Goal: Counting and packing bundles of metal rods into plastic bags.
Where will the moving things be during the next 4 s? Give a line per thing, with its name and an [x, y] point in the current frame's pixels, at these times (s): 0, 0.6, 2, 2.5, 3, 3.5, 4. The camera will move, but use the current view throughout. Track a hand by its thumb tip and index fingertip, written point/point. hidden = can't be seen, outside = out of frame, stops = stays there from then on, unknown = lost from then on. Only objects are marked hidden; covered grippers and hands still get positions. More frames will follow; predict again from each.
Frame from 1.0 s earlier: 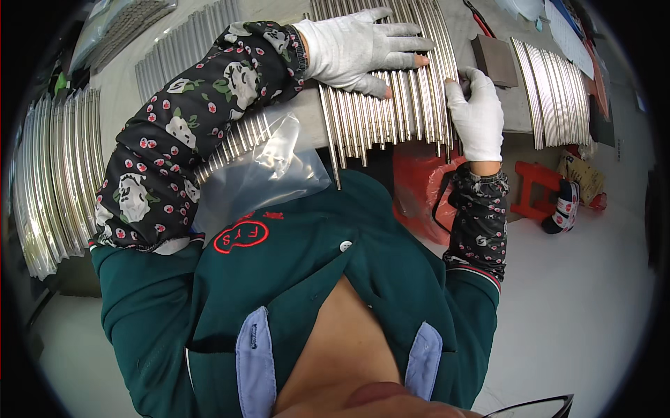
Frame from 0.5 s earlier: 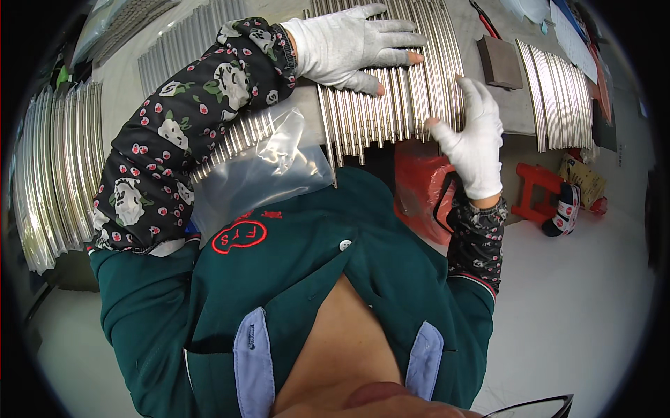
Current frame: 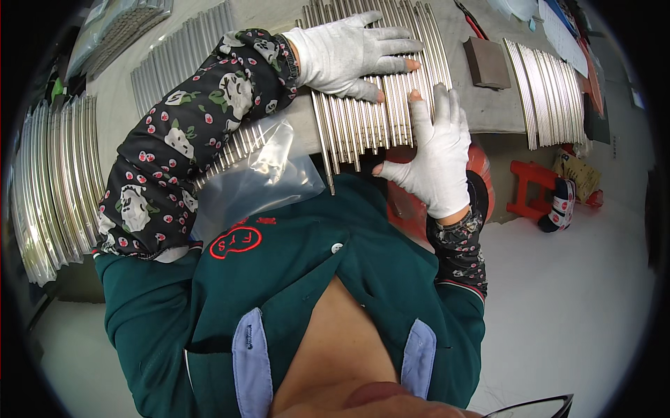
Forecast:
bundle of metal rods: [379, 79] [384, 79] [395, 77] [395, 76] [396, 75] [397, 73] hidden
left hand: [378, 93]/[415, 59] [385, 95]/[422, 60] [354, 88]/[393, 49] [356, 88]/[389, 49] [365, 87]/[397, 51] [366, 86]/[399, 50] unknown
right hand: [379, 166]/[417, 92] [360, 168]/[407, 96] [344, 194]/[334, 168] [356, 164]/[356, 175] [366, 153]/[367, 176] [372, 155]/[367, 167] [379, 153]/[373, 164]

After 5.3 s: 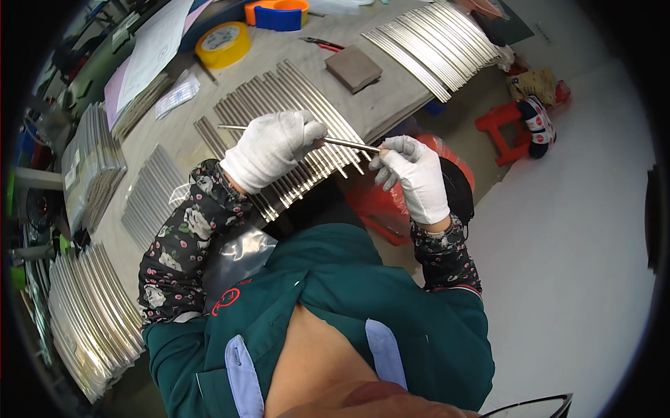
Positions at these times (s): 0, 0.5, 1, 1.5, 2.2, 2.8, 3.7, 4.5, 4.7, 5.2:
bundle of metal rods: [281, 134] [281, 134] [281, 134] [281, 134] [281, 134] [281, 134] [311, 120] [332, 131] [363, 46] [300, 62]
single metal rod: [301, 137] [297, 137] [295, 139] [294, 137] [284, 136] hidden hidden hidden hidden hidden
left hand: [310, 144]/[318, 135] [307, 143]/[312, 135] [311, 144]/[310, 136] [307, 142]/[306, 136] [293, 144]/[301, 135] [273, 154]/[274, 147] [303, 179]/[358, 137] [365, 130]/[375, 114] [364, 71]/[359, 39] [325, 85]/[315, 60]
right hand: [383, 151]/[378, 149] [378, 143]/[373, 142] [378, 144]/[376, 139] [378, 148]/[378, 138] [368, 165]/[365, 161] [421, 125]/[422, 126] [359, 186]/[347, 207] [408, 99]/[377, 142] [424, 33]/[387, 33] [287, 43]/[289, 19]

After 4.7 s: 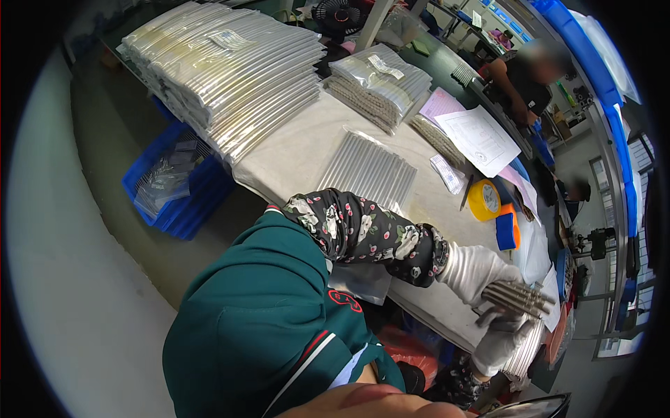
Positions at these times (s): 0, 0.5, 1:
bundle of metal rods: [508, 296] [485, 260] [470, 242]
left hand: [485, 301]/[507, 288] [460, 275]/[476, 260] [493, 261]/[513, 231]
right hand: [525, 325]/[514, 302] [493, 242]/[509, 236] [526, 258]/[532, 245]

